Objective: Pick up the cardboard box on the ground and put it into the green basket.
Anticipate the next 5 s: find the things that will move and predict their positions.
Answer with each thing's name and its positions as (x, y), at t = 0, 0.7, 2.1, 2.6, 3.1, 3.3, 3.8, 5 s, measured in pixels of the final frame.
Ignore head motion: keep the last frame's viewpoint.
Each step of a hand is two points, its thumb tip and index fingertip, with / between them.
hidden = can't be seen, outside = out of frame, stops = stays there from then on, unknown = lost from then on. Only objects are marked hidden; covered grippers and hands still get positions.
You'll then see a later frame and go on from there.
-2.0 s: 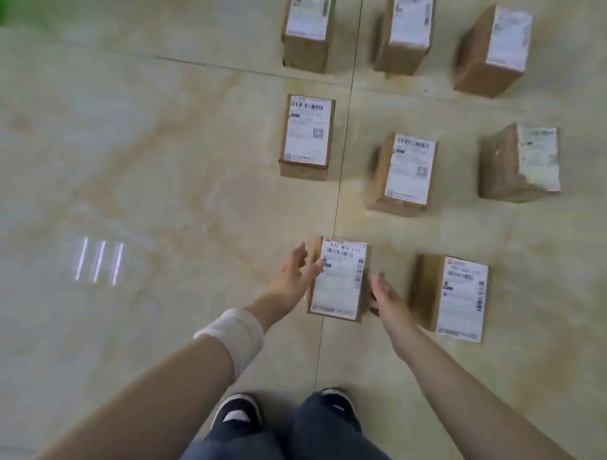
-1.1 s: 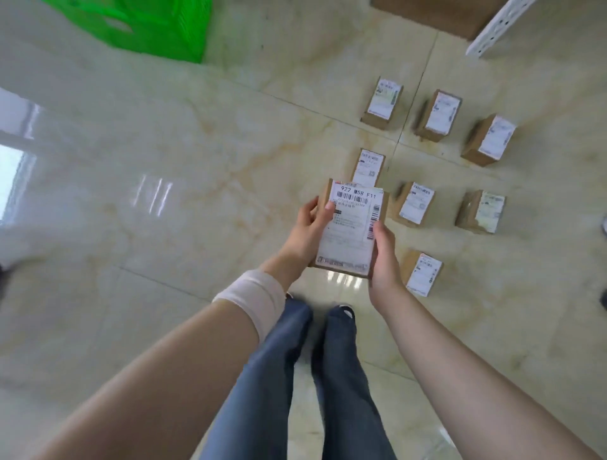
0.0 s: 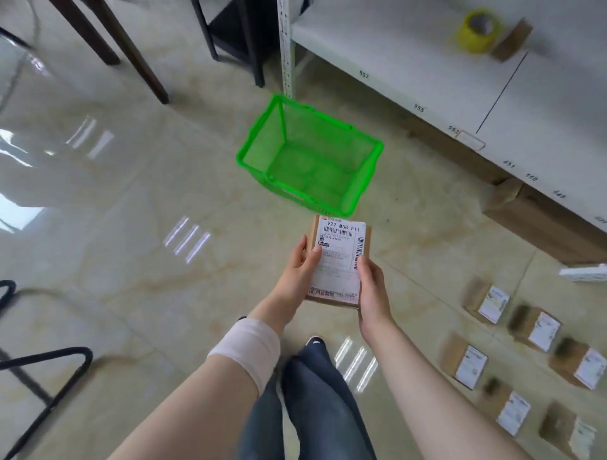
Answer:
cardboard box with white shipping label: (338, 261) (337, 159) (332, 171) (339, 167) stops
left hand: (321, 247)/(308, 235) (329, 143)/(322, 144) (320, 162)/(317, 165) (326, 167)/(323, 168) (339, 149)/(334, 155) (359, 152)/(354, 158) (419, 284)/(411, 278) outside
right hand: (355, 256)/(349, 259) (347, 158)/(342, 163) (346, 176)/(335, 179) (344, 169)/(356, 172) (351, 155)/(356, 167) (368, 168)/(368, 178) (433, 303)/(429, 308) outside

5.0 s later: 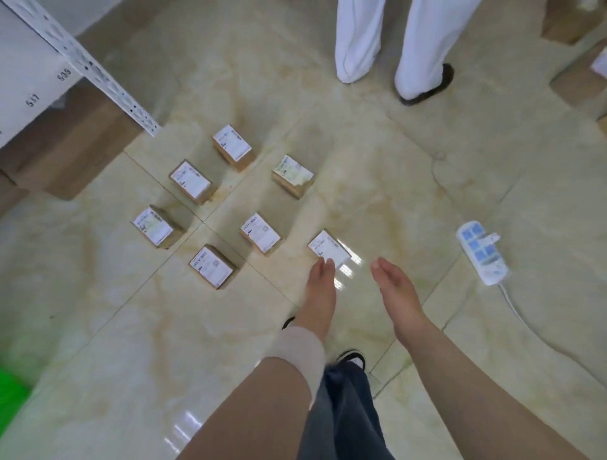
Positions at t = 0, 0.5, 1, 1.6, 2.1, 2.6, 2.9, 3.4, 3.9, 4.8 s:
cardboard box with white shipping label: (328, 248) (328, 248) (328, 248) (330, 251) (345, 264) (206, 409) outside outside outside outside
right hand: (371, 261)/(376, 254) (353, 208)/(358, 208) (355, 226)/(357, 222) (328, 239)/(323, 233) (343, 244)/(337, 238) (195, 377)/(200, 352) outside outside outside outside

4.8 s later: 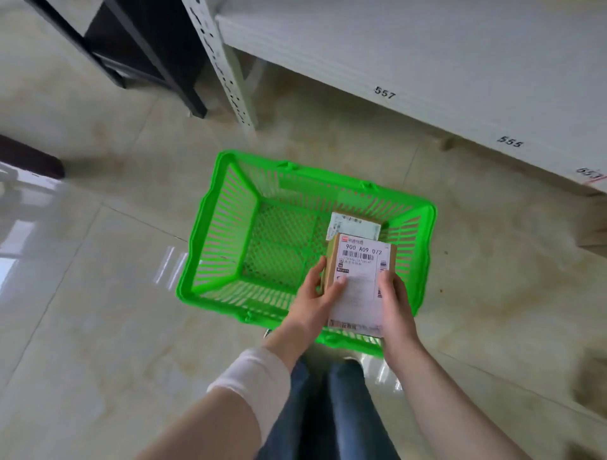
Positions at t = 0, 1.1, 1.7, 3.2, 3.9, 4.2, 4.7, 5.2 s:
cardboard box with white shipping label: (359, 285) (367, 239) (367, 229) (384, 251) stops
left hand: (352, 275)/(328, 256) (343, 231)/(340, 219) (346, 223)/(341, 211) outside outside outside unknown
right hand: (376, 267)/(372, 266) (376, 250)/(378, 259) (377, 238)/(376, 248) outside outside outside outside outside

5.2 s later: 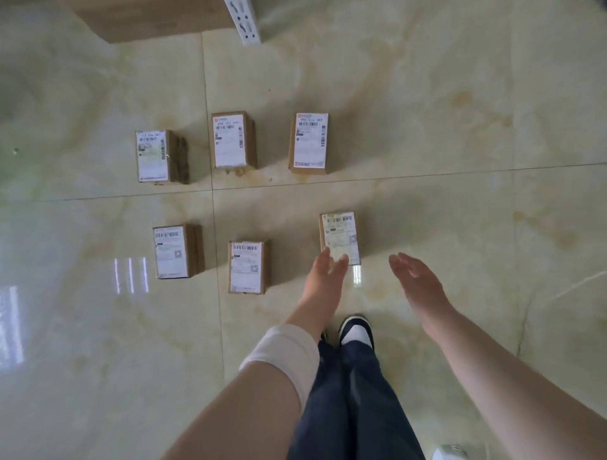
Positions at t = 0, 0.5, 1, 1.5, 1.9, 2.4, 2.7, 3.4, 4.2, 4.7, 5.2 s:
taped cardboard box with yellow-stained label: (340, 238) (340, 239) (345, 250) (216, 351) hidden hidden hidden hidden outside outside outside
left hand: (347, 258)/(330, 250) (326, 233)/(322, 231) (322, 242)/(322, 242) (81, 363)/(151, 297) unknown
right hand: (390, 254)/(394, 248) (349, 233)/(341, 239) (361, 244)/(357, 240) (255, 337)/(272, 282) unknown

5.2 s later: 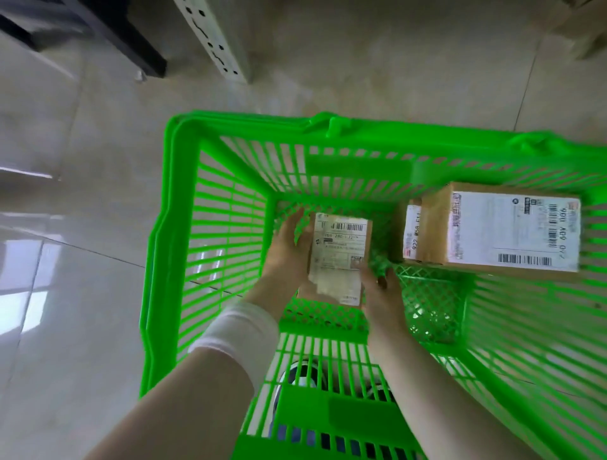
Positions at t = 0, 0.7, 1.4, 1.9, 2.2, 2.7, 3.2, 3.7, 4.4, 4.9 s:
taped cardboard box with yellow-stained label: (337, 258) (317, 235) (296, 218) stops
left hand: (310, 225)/(304, 209) (275, 247)/(275, 244) (258, 264)/(267, 251) unknown
right hand: (360, 261)/(381, 260) (360, 222)/(359, 221) (330, 234)/(358, 221) unknown

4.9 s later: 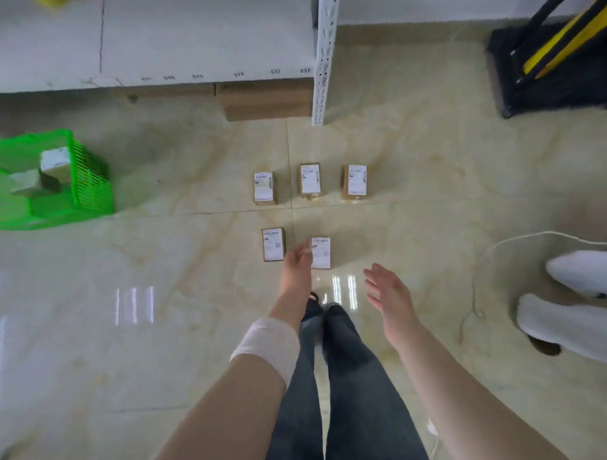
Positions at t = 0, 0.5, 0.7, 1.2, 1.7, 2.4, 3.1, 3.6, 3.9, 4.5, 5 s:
cardboard box with white QR-code label: (321, 252) (321, 252) (322, 254) (323, 248) (288, 260) (44, 339) outside outside outside (5, 174) (39, 184)
left hand: (310, 253)/(306, 245) (311, 248)/(304, 246) (312, 246)/(307, 244) (311, 243)/(307, 236) (264, 258)/(258, 248) outside outside outside outside outside (6, 176)/(11, 175)
right hand: (369, 270)/(367, 265) (340, 246)/(340, 245) (324, 244)/(321, 248) (330, 242)/(318, 243) (291, 250)/(289, 252) outside/(28, 332) outside outside outside outside (21, 177)/(34, 176)

